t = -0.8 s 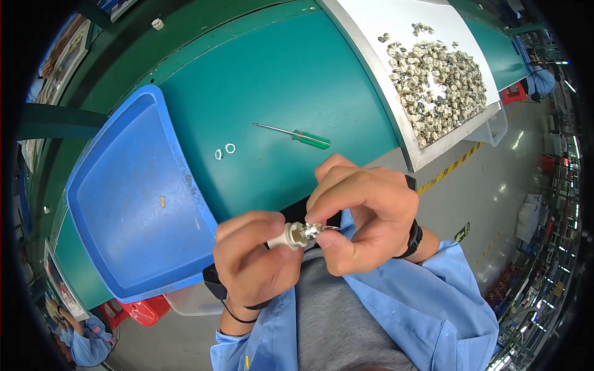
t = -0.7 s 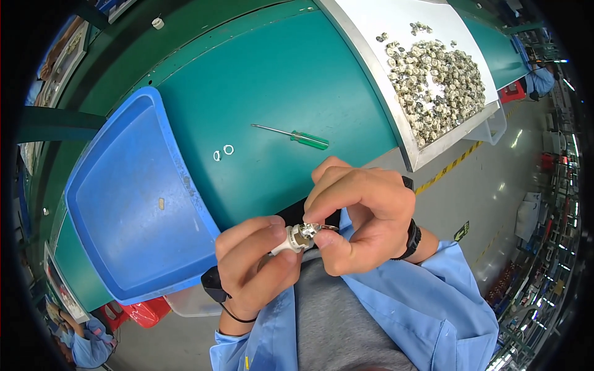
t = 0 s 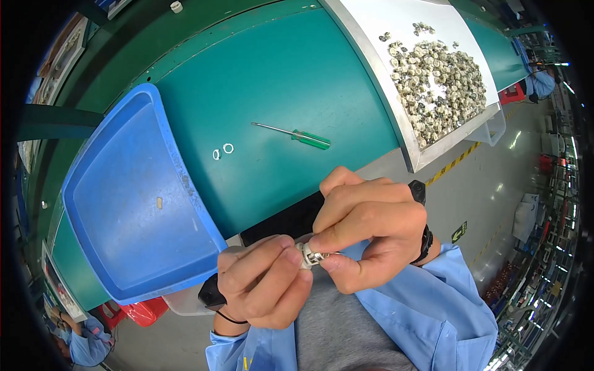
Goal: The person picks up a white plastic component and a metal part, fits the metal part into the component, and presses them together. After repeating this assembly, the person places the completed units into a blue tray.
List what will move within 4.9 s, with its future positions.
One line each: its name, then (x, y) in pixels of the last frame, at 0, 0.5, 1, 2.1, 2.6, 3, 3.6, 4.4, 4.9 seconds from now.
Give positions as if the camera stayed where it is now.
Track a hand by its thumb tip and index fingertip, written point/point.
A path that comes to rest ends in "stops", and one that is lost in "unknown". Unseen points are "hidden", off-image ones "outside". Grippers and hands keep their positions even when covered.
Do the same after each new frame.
white plastic socket housing: (303, 256) (304, 254) (310, 260) (317, 251) (311, 249) (315, 247) (298, 215) stops
small metal contact insert: (315, 258) (315, 252) (317, 255) (316, 235) (308, 242) (311, 241) (293, 209) stops
left hand: (304, 251)/(308, 269) (307, 258)/(315, 266) (306, 255)/(314, 270) (315, 259)/(321, 258) (315, 259)/(318, 229) (312, 254)/(324, 225) (290, 214)/(311, 216) (291, 214)/(309, 216) (294, 215)/(304, 214)
right hand: (320, 261)/(318, 246) (328, 266)/(320, 241) (326, 259)/(319, 242) (315, 252)/(313, 220) (316, 244)/(314, 223) (319, 243)/(320, 228) (301, 223)/(301, 204) (296, 224)/(293, 203) (299, 221)/(290, 204)

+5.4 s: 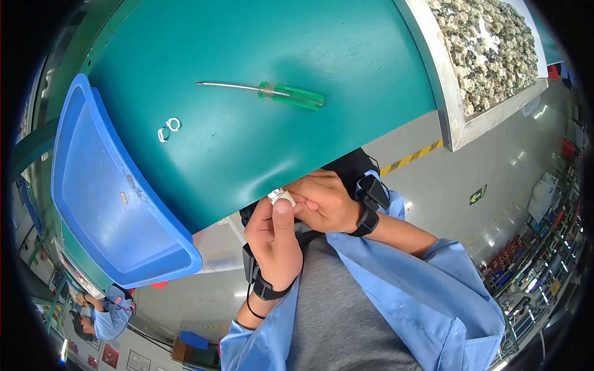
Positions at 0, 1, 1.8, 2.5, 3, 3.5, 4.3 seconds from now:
white plastic socket housing: (283, 198) (284, 195) (289, 193) (291, 249) (361, 334) hidden hidden
small metal contact insert: (277, 193) (280, 193) (285, 187) (315, 262) (342, 322) hidden hidden
left hand: (282, 203)/(298, 199) (282, 198)/(297, 199) (292, 193)/(303, 189) (296, 246)/(298, 230) (362, 325)/(348, 302) (110, 3)/outside unknown
right hand: (286, 205)/(277, 184) (287, 203)/(279, 183) (292, 193)/(286, 172) (341, 228)/(338, 226) (363, 261)/(356, 274) (435, 211)/(434, 200) (425, 189)/(424, 200)

